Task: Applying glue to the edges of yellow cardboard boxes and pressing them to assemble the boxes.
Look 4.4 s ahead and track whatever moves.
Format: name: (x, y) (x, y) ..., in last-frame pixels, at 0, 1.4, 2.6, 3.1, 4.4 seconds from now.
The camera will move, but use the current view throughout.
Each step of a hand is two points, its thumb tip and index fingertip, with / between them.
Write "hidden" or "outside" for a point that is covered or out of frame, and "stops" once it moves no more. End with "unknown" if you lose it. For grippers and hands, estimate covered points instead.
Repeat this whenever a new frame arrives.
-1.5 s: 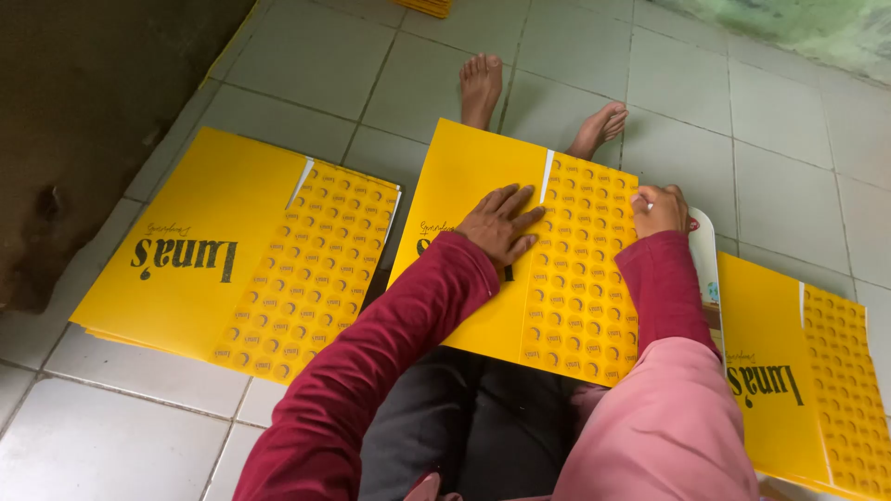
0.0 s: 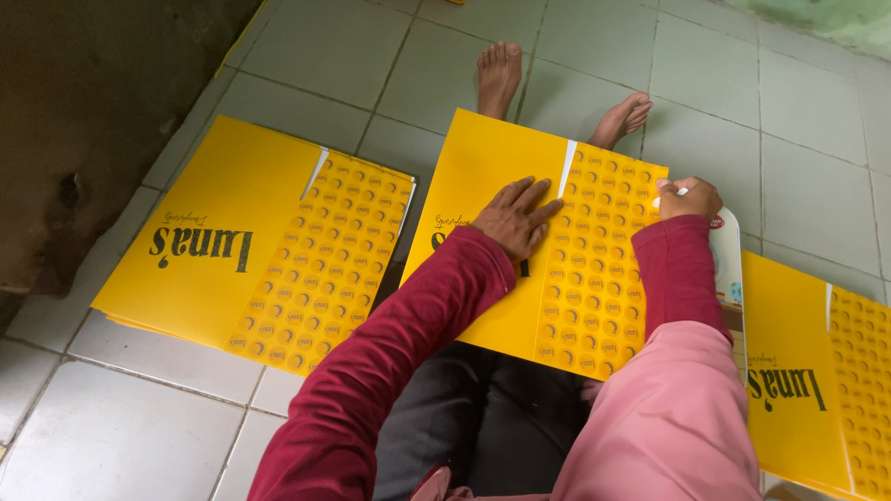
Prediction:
small white tissue wad: (674, 195) (576, 222) (557, 333) (557, 346) (546, 281)
left hand: (545, 225)/(559, 202) (561, 229)/(563, 199) (562, 232)/(564, 201) (563, 233)/(563, 201) (550, 216)/(559, 203)
right hand: (662, 183)/(671, 187) (581, 229)/(574, 217) (555, 362)/(545, 345) (558, 359)/(549, 352) (560, 303)/(542, 286)

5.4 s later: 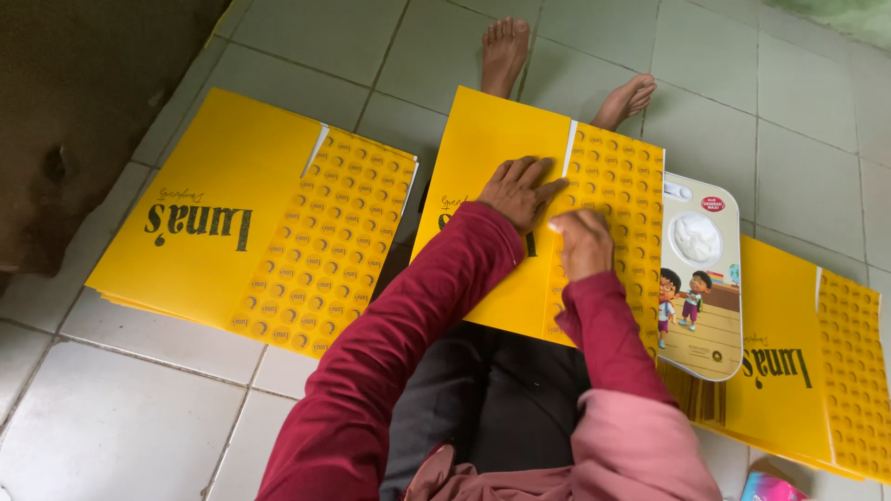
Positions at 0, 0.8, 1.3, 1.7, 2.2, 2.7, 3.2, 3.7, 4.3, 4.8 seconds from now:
small white tissue wad: (555, 227) (551, 287) (573, 184) (553, 288) (570, 171) (550, 317) (562, 225) (556, 282) (556, 329) (552, 287)
right hand: (566, 228)/(550, 220) (564, 328)/(554, 294) (578, 220)/(565, 186) (563, 327)/(554, 296) (576, 206)/(564, 181) (564, 351)/(549, 322) (565, 264)/(556, 234) (565, 311)/(551, 283) (564, 354)/(548, 327) (560, 306)/(542, 287)

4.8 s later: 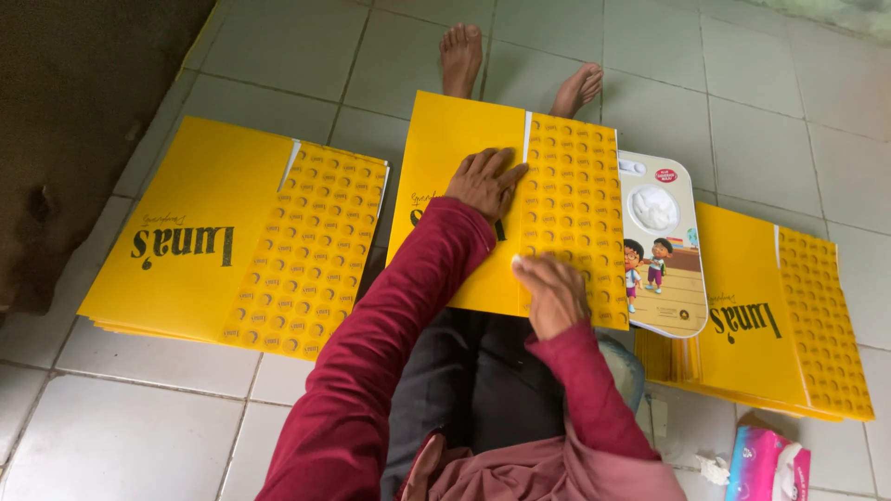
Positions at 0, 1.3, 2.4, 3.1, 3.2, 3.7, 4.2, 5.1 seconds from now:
yellow Luna's cardboard box: (511, 209) (505, 211) (475, 241) (263, 249) (266, 248) (253, 249) (262, 241) (260, 247)
small white tissue wad: (517, 262) (643, 205) (655, 214) stops
left hand: (511, 183)/(522, 169) (505, 187)/(507, 169) (343, 294)/(330, 258) (133, 290)/(119, 283) (141, 287)/(125, 282) (218, 361)/(209, 351) (275, 345)/(253, 337) (120, 297)/(62, 300)
right hand: (533, 283)/(514, 268) (659, 203)/(653, 185) (567, 339)/(583, 319) (330, 351)/(321, 329) (332, 348)/(322, 326) (315, 377)/(307, 326) (323, 368)/(316, 324) (328, 327)/(357, 275)

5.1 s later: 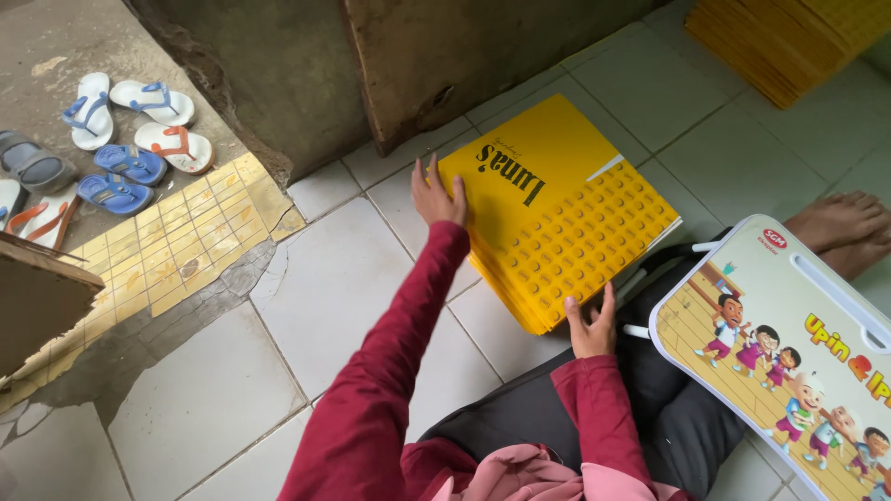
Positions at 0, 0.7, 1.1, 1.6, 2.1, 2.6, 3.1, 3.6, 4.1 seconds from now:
yellow Luna's cardboard box: (553, 209) (551, 207) (576, 206) stops
yellow Luna's cardboard box: outside outside outside outside outside outside (766, 370) (794, 357) (847, 351)
left hand: (456, 176)/(434, 155) (432, 155)/(435, 162) (531, 136)/(531, 121) outside outside (822, 411)/(835, 388) (689, 444)/(676, 454) (715, 422)/(720, 424) (761, 356)/(781, 370)
right hand: (569, 297)/(611, 280) (527, 324)/(571, 276) (582, 378)/(631, 344) outside outside outside outside outside outside

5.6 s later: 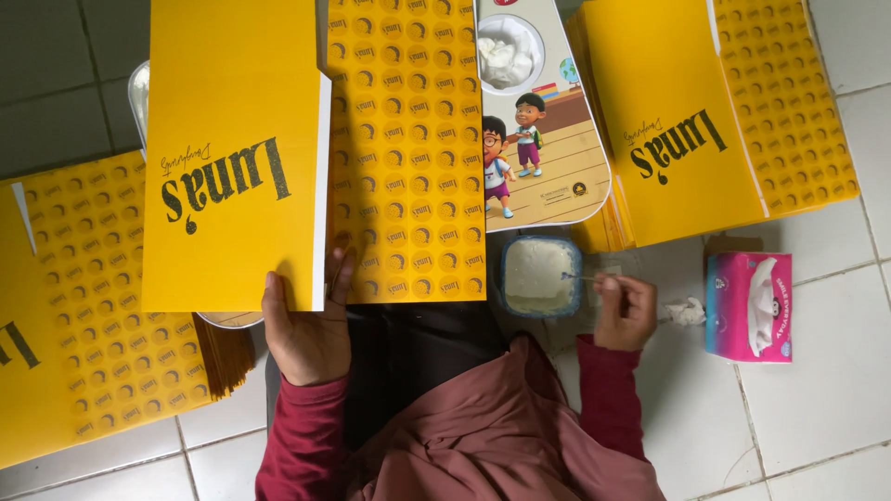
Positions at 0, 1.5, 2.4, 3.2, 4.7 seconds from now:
yellow Luna's cardboard box: (317, 150) (361, 169) (350, 164) (371, 149) (366, 140)
thin glue applicator stick: (590, 278) (558, 262) (593, 282) (422, 271) (400, 296)
left hand: (267, 275)/(303, 251) (298, 266)/(308, 246) (339, 274)/(341, 314) (338, 284)/(356, 251) (336, 284)/(358, 254)
right hand: (610, 278)/(617, 282) (561, 263)/(564, 263) (637, 281)/(644, 274) (445, 267)/(460, 263) (416, 304)/(426, 297)

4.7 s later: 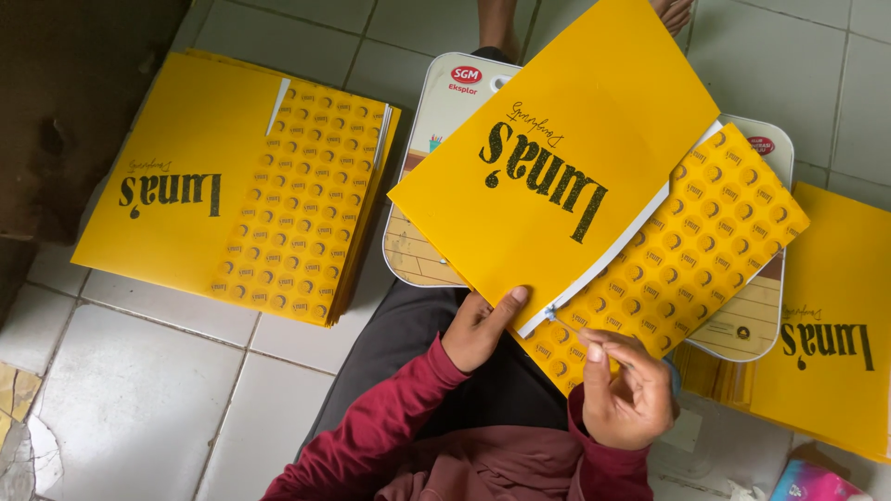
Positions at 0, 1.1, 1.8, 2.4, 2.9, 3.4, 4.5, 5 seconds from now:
yellow Luna's cardboard box: (599, 195) (597, 196) (597, 197) (597, 206) (597, 207) (596, 212) stops
thin glue applicator stick: (578, 333) (546, 358) (571, 330) (640, 268) (590, 313) (635, 261) (614, 292) (670, 230)
left hand: (521, 293)/(541, 278) (521, 292)/(541, 277) (519, 292)/(537, 276) (521, 283)/(540, 294) (526, 280)/(542, 296) (521, 276)/(541, 292) (514, 269)/(534, 282) (509, 271)/(532, 275)
right hand: (591, 348)/(608, 347) (560, 374)/(570, 369) (583, 347)/(595, 344) (664, 279)/(676, 283) (605, 330)/(614, 327) (651, 275)/(659, 273) (629, 310)/(637, 308) (684, 251)/(692, 248)

